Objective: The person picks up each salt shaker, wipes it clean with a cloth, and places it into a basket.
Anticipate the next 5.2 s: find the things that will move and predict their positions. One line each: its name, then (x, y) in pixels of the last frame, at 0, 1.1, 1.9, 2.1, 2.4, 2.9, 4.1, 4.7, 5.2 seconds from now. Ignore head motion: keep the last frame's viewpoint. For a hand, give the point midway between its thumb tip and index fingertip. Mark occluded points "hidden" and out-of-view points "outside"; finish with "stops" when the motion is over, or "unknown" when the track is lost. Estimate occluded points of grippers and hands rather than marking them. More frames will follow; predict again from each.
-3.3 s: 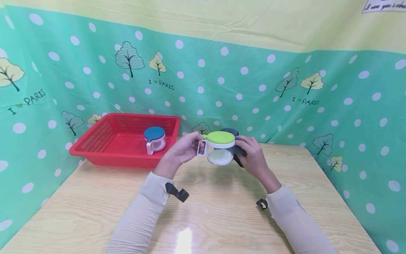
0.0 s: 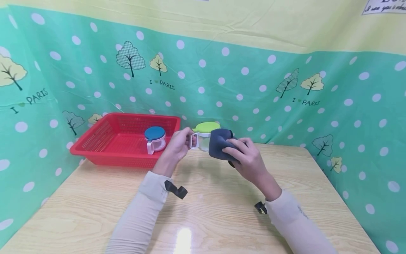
clear salt shaker with green lid: (206, 138) (206, 137) (212, 143) (213, 144) (214, 145) (213, 146) (212, 148) stops
dark gray cloth: (220, 145) (225, 146) (233, 133) (233, 130) (234, 125) (232, 123) (221, 131) (223, 139) (229, 144)
left hand: (191, 133) (189, 135) (196, 138) (197, 141) (197, 142) (196, 141) (196, 142) (195, 141) (196, 145)
right hand: (224, 153) (230, 154) (235, 140) (236, 136) (236, 132) (236, 130) (225, 138) (229, 145) (235, 146)

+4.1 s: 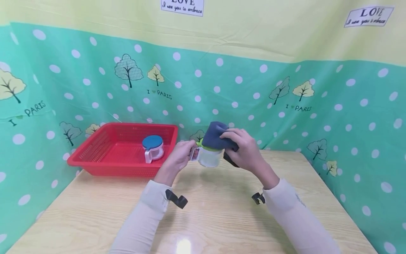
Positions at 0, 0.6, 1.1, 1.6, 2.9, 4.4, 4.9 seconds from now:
clear salt shaker with green lid: (209, 154) (206, 153) (208, 155) (214, 162) (213, 167) (204, 152) (205, 150)
dark gray cloth: (218, 137) (220, 145) (225, 149) (221, 148) (221, 151) (216, 153) (226, 154)
left hand: (194, 149) (192, 147) (193, 151) (196, 155) (196, 158) (191, 149) (188, 147)
right hand: (222, 143) (225, 150) (231, 150) (225, 148) (226, 151) (222, 163) (232, 163)

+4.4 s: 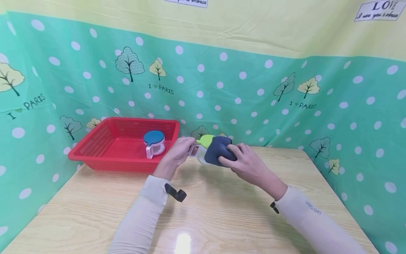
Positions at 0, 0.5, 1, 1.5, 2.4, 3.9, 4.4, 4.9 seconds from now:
clear salt shaker with green lid: (206, 150) (207, 147) (212, 153) (209, 151) (207, 147) (210, 144) (207, 141) (206, 140)
dark gray cloth: (218, 150) (228, 151) (233, 147) (233, 146) (225, 152) (207, 164) (211, 168) (212, 166)
left hand: (193, 145) (189, 144) (194, 146) (192, 145) (190, 143) (193, 142) (190, 139) (188, 137)
right hand: (224, 161) (234, 161) (237, 155) (237, 154) (230, 160) (211, 174) (215, 176) (216, 173)

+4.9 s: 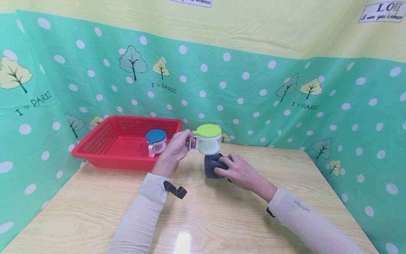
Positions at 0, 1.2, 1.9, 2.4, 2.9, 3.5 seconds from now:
clear salt shaker with green lid: (208, 139) (209, 139) (209, 138) (208, 142) (204, 140) (172, 133)
dark gray cloth: (214, 166) (219, 160) (222, 156) (230, 146) (237, 145) (251, 145)
left hand: (190, 136) (190, 136) (190, 136) (191, 137) (184, 136) (154, 133)
right hand: (218, 173) (223, 163) (225, 159) (233, 153) (241, 151) (254, 150)

